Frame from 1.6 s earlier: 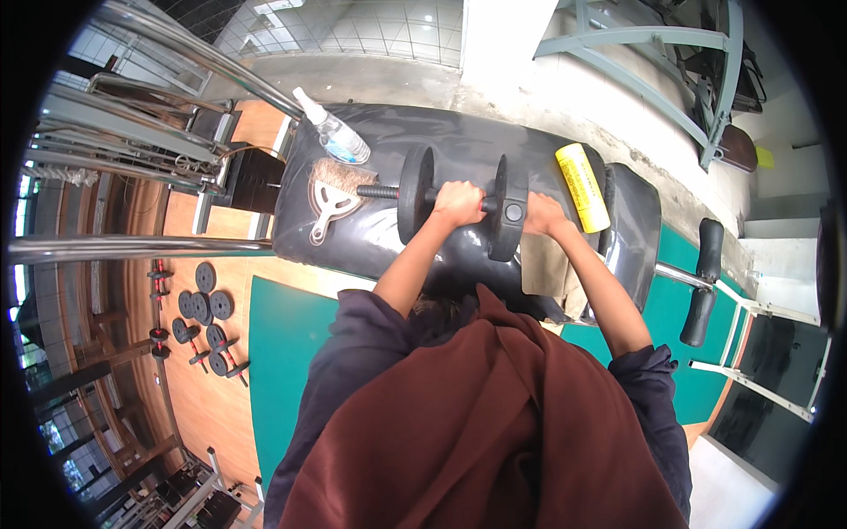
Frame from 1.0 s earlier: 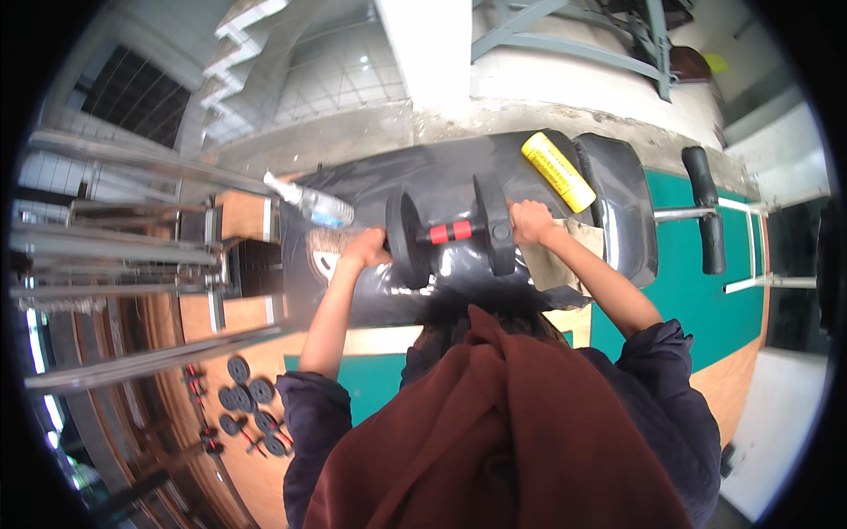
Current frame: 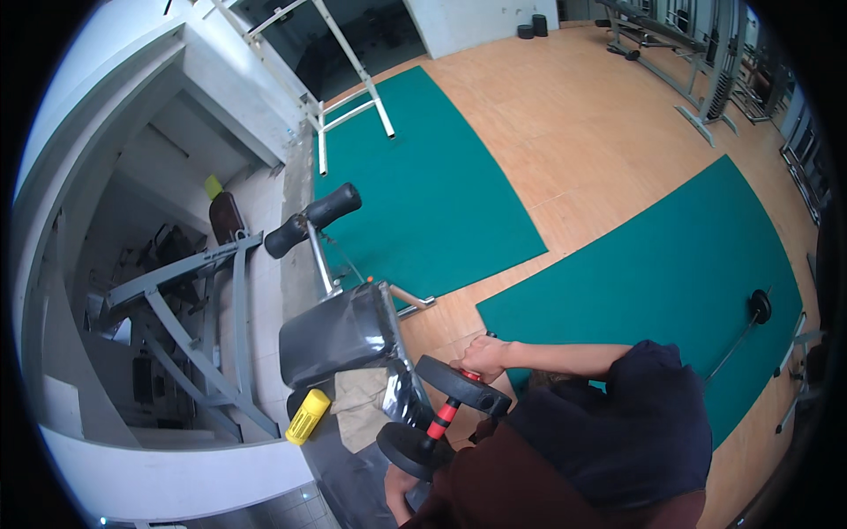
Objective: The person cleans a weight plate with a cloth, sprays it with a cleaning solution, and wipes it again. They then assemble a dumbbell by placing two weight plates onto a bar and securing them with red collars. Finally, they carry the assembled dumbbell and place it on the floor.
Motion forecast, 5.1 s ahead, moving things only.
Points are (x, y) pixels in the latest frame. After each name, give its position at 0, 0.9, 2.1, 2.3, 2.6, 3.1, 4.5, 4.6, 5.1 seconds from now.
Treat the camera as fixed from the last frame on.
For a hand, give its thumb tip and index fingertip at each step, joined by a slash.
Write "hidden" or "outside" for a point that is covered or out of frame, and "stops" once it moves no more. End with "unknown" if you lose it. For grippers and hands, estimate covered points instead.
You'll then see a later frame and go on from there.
black dumbbell with red grip and collars: (442, 419) (595, 210) (565, 67) (563, 56) (554, 43) (530, 25) (510, 39) (510, 40) (522, 37)
left hand: (431, 459)/(425, 450) (552, 208)/(546, 205) (536, 62)/(537, 64) (535, 50)/(537, 53) (528, 38)/(530, 40) (511, 24)/(512, 26) (497, 42)/(496, 44) (498, 42)/(496, 44) (508, 39)/(508, 41)
right hand: (485, 378)/(461, 367) (637, 225)/(642, 221) (593, 70)/(592, 69) (589, 60)/(590, 60) (577, 48)/(578, 49) (551, 25)/(549, 25) (523, 41)/(522, 41) (523, 43)/(522, 43) (535, 38)/(533, 38)

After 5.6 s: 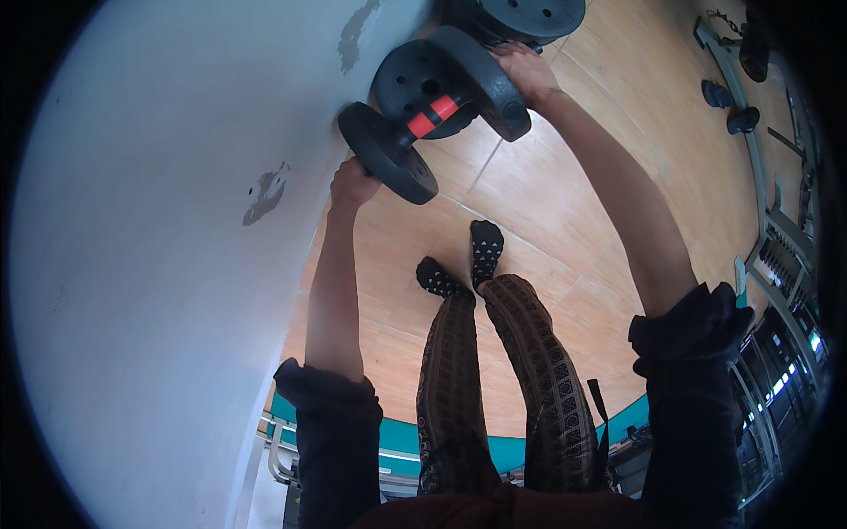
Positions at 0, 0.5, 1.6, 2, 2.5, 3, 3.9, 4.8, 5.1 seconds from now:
black dumbbell with red grip and collars: (433, 116) (424, 202) (369, 219) (369, 215) (367, 213) (373, 210) (373, 210) hidden hidden
left hand: (387, 170)/(372, 164) (381, 245)/(371, 236) (354, 262)/(343, 246) (361, 258)/(350, 243) (369, 274)/(338, 266) (407, 353)/(386, 333) (430, 332)/(420, 314) (577, 411)/(578, 398) (590, 413)/(588, 402)
right hand: (496, 74)/(477, 53) (487, 170)/(467, 144) (407, 202)/(398, 173) (402, 213)/(390, 179) (403, 221)/(406, 176) (502, 325)/(516, 291) (508, 416)/(512, 406) (476, 430)/(471, 422) (499, 453)/(498, 446)

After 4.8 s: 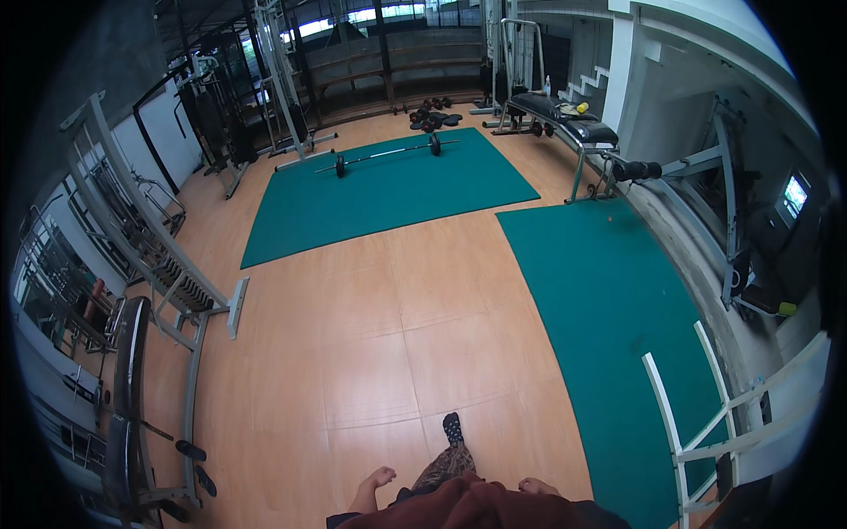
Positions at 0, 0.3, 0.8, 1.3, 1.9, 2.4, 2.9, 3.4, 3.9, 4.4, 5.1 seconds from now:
left hand: (396, 473)/(394, 472) (391, 450)/(390, 453) (474, 302)/(472, 304) (425, 275)/(430, 279) (465, 176)/(463, 180) (435, 183)/(435, 187) (454, 128)/(453, 131) (448, 126)/(445, 130) (443, 124)/(440, 128) (443, 112)/(439, 115) (433, 136)/(426, 138)
right hand: (515, 484)/(516, 485) (533, 422)/(532, 420) (557, 384)/(556, 390) (523, 236)/(521, 238) (526, 215)/(528, 220) (491, 141)/(491, 143) (510, 156)/(512, 160) (498, 122)/(497, 124) (485, 112)/(484, 114) (486, 107)/(487, 110) (451, 126)/(450, 128)

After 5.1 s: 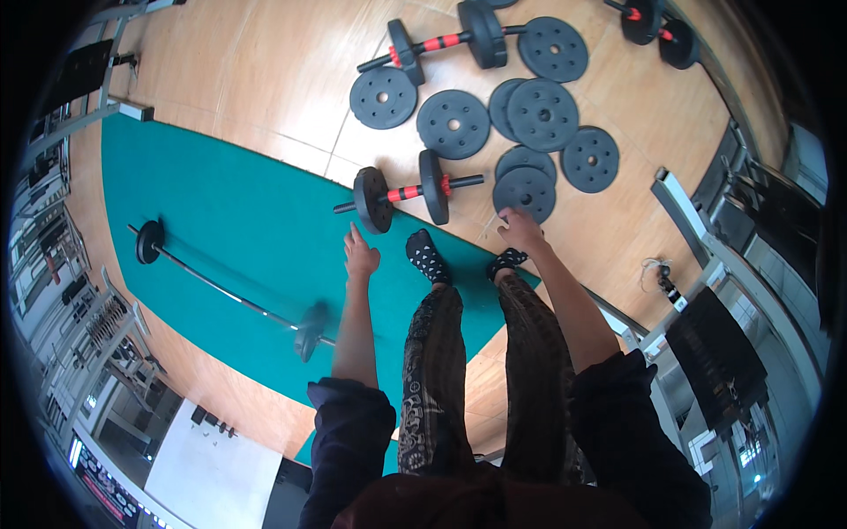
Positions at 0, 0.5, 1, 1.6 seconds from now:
black dumbbell with red grip and collars: (404, 193) (408, 196) (460, 270) (493, 457)
left hand: (372, 252)/(353, 226) (360, 218)/(361, 207) (390, 267)/(392, 261) (372, 407)/(369, 371)
right hand: (499, 231)/(502, 214) (464, 200)/(463, 185) (526, 275)/(532, 268) (541, 429)/(552, 406)

